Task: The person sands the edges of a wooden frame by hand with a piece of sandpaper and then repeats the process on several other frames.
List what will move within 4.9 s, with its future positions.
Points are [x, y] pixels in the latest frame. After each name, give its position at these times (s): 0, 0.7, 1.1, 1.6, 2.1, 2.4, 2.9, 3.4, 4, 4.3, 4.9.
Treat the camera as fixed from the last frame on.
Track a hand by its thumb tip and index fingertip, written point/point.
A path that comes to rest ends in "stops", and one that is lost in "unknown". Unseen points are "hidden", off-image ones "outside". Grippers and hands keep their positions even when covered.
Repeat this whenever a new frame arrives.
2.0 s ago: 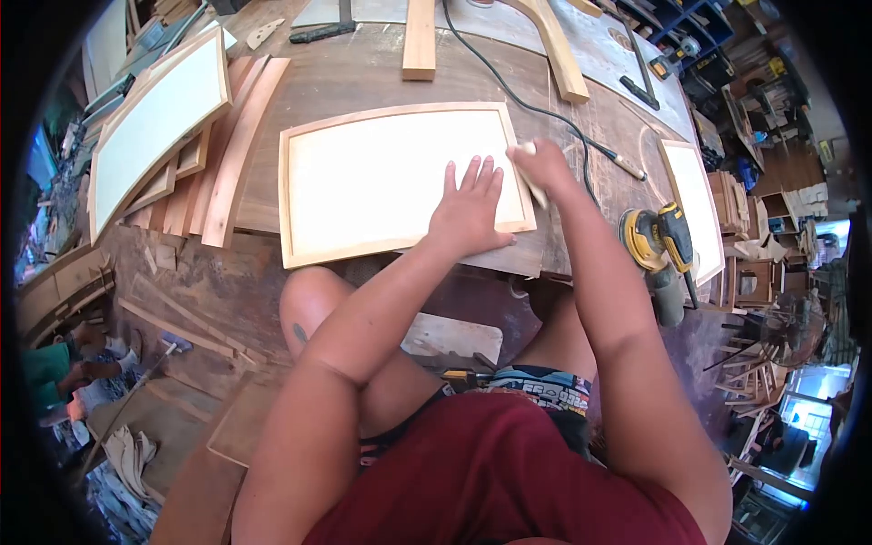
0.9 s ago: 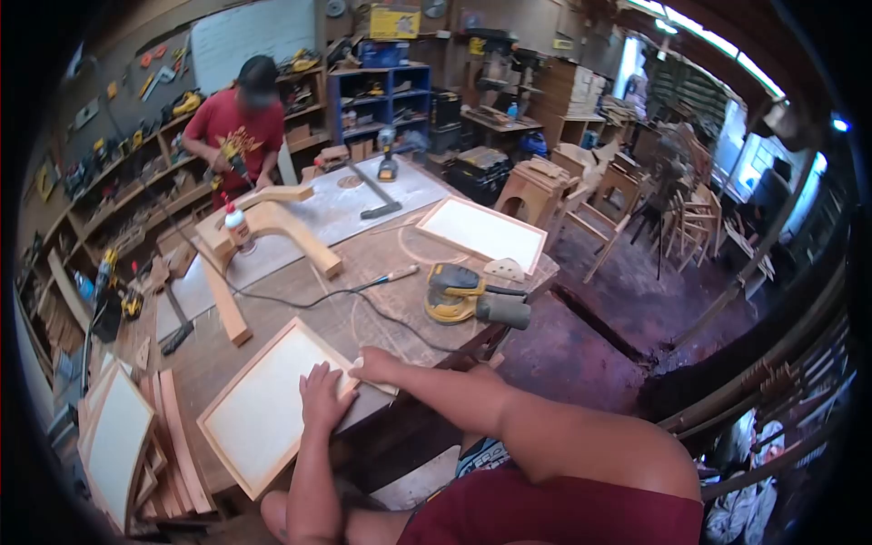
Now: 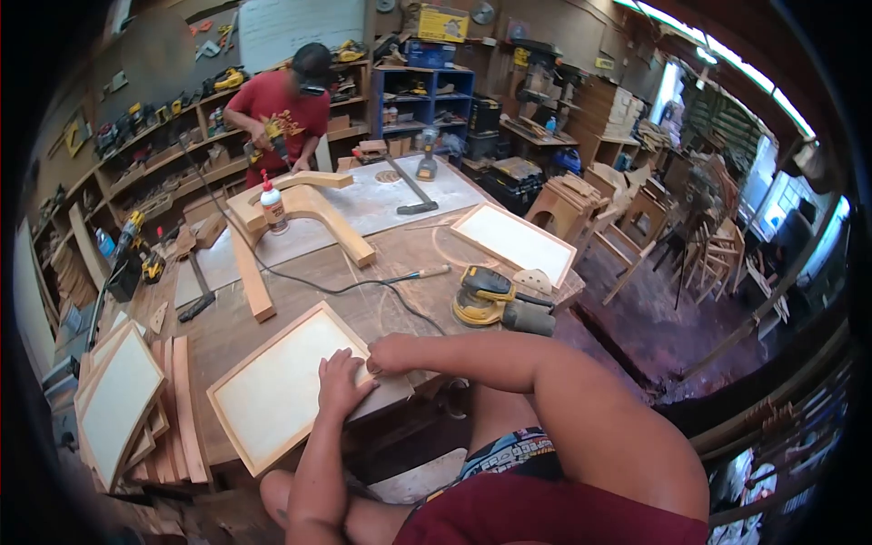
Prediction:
right hand: [382, 368]/[381, 367] [393, 381]/[373, 370] [383, 377]/[374, 367] [382, 370]/[376, 365] [382, 370]/[379, 366] [382, 371]/[382, 369] [369, 379]/[368, 380] [378, 369]/[374, 366] [368, 383]/[366, 381] [368, 384]/[366, 384] [380, 373]/[376, 372]

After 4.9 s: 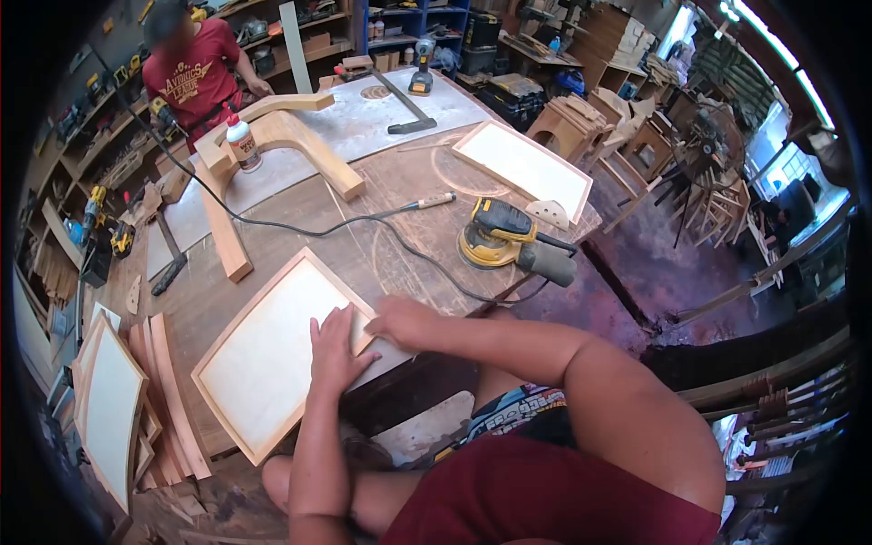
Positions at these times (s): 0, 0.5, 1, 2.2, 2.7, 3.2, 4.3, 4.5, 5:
piece of sandpaper: [373, 331] [368, 338] [378, 328] [381, 330] [377, 322] [364, 347] hidden hidden hidden
left hand: [375, 355]/[349, 303] [376, 355]/[350, 304] [376, 354]/[348, 305] [371, 345]/[351, 313] [369, 343]/[337, 301] [366, 355]/[340, 303] [340, 363]/[332, 358] [341, 365]/[330, 361] [333, 376]/[303, 338]
right hand: [379, 334]/[374, 331] [376, 340]/[373, 338] [386, 331]/[379, 327] [386, 335]/[372, 320] [380, 322]/[369, 317] [369, 344]/[357, 341] [378, 340]/[379, 335] [374, 346]/[372, 340] [346, 371]/[349, 364]

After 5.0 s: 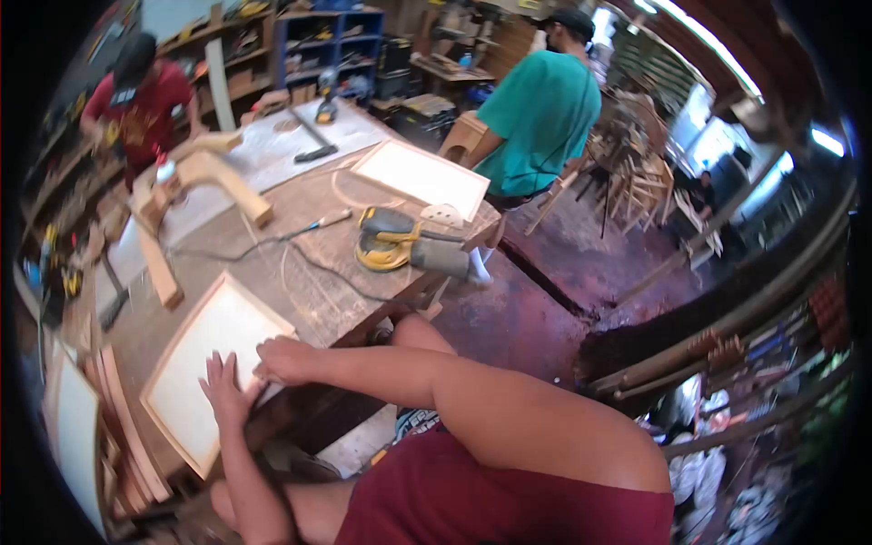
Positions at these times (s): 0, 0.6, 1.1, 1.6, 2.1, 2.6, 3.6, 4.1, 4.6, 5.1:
wooden frame with white panel: [218, 368] [211, 370] [220, 367] [237, 357] [247, 352] [246, 345] [248, 335] [250, 348] [227, 333] [229, 337]
piece of sandpaper: hidden [281, 339] [258, 389] [257, 405] [346, 313] [315, 301] [367, 313] [401, 299] [332, 259] [285, 229]
left hand: [258, 386]/[228, 353] [207, 391]/[173, 375] [194, 407]/[157, 401] [200, 393]/[166, 384] [188, 409]/[176, 397] [190, 372]/[162, 371] [247, 373]/[221, 358] [234, 382]/[234, 380] [193, 308]/[174, 304] [255, 278]/[224, 282]
right hand: [265, 377]/[268, 370] [283, 344]/[276, 343] [258, 388]/[252, 388] [262, 408]/[253, 399] [345, 314]/[340, 297] [313, 307]/[311, 286] [369, 318]/[357, 304] [402, 286]/[387, 279] [328, 264]/[318, 247] [281, 243]/[273, 217]

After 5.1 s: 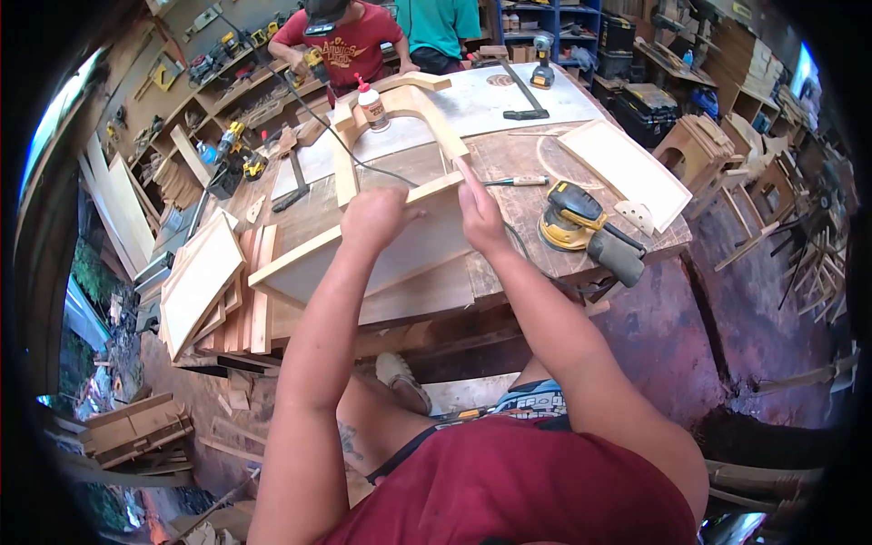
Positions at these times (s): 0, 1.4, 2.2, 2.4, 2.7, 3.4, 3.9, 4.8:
wooden frame with white panel: [381, 253] [368, 249] [369, 247] [368, 249] [369, 249] [359, 252] stops
piece of sandpaper: [466, 177] [462, 187] [460, 174] [471, 201] [470, 199] [471, 199] [455, 171] [456, 187]
right hand: [458, 188]/[458, 163] [478, 188]/[448, 171] [463, 186]/[457, 159] [465, 198]/[463, 169] [466, 202]/[466, 171] [465, 200]/[463, 172] [457, 187]/[452, 156] [472, 192]/[448, 170]

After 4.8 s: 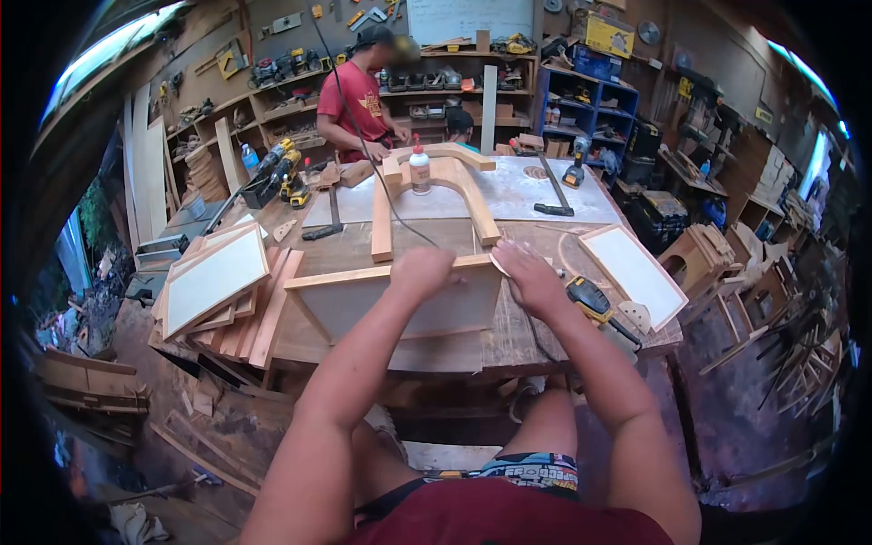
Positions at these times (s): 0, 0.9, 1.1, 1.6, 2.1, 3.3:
wooden frame with white panel: [396, 298] [417, 301] [417, 300] [418, 297] [417, 296] [427, 298]

